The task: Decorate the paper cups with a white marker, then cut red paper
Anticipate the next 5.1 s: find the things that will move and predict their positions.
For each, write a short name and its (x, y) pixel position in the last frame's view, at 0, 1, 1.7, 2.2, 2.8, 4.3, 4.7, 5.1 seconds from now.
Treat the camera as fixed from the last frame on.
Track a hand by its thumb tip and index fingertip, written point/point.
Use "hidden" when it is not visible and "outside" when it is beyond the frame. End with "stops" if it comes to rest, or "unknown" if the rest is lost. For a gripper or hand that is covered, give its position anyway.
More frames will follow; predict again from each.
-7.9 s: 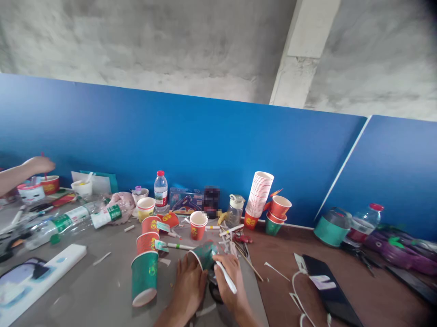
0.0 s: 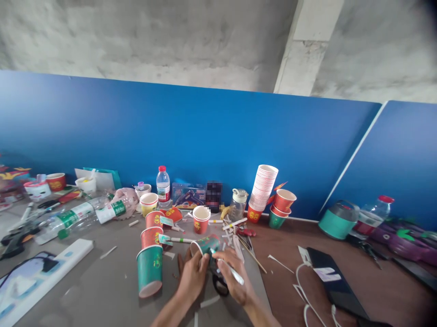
white marker: (231, 270) (226, 272) (221, 277) (226, 273) (224, 276) (225, 277) (225, 276) (231, 264)
left hand: (206, 255)/(211, 257) (205, 263)/(213, 259) stops

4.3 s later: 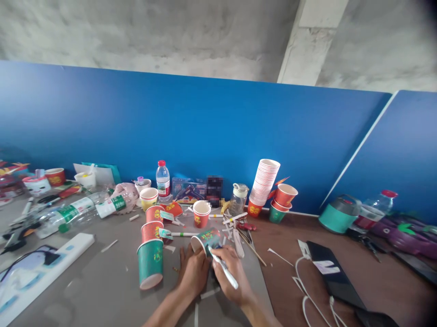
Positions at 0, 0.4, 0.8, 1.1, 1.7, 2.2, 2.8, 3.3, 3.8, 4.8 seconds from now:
white marker: (225, 270) (225, 269) (230, 257) (233, 256) (230, 255) (227, 267) (231, 259) (221, 272) (235, 259) (227, 270)
right hand: (218, 261)/(211, 253) (219, 260)/(212, 253) (222, 255)/(216, 247) (222, 254)/(217, 247) (221, 252)/(215, 246) (218, 258)/(212, 252) (221, 255)/(214, 250) (217, 261)/(209, 255) (224, 253)/(217, 250) (219, 259)/(212, 255)

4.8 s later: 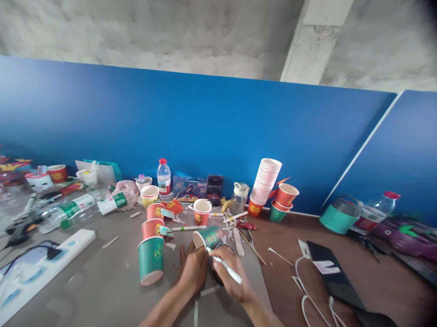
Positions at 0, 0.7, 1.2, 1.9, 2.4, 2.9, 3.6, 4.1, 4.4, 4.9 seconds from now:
white marker: (227, 268) (233, 258) (232, 257) (239, 252) hidden hidden (231, 263) stops
right hand: (219, 257)/(212, 252) (221, 252)/(213, 247) (222, 251)/(214, 247) (233, 241)/(230, 231) unknown

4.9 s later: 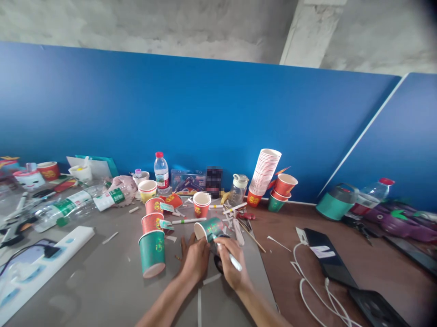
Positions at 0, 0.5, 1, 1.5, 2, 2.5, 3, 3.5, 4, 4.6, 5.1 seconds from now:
white marker: (229, 255) (231, 247) (231, 245) (229, 246) (232, 244) (229, 244) (226, 249) (232, 244) (233, 246) (236, 247) (232, 246)
right hand: (222, 246)/(215, 243) (226, 239)/(220, 233) (224, 241)/(218, 234) (223, 241)/(215, 234) (226, 240)/(219, 235) (224, 241)/(217, 236) (223, 243)/(217, 238) (228, 238)/(221, 234) (229, 238)/(221, 235) (230, 238)/(222, 233) (228, 239)/(219, 236)

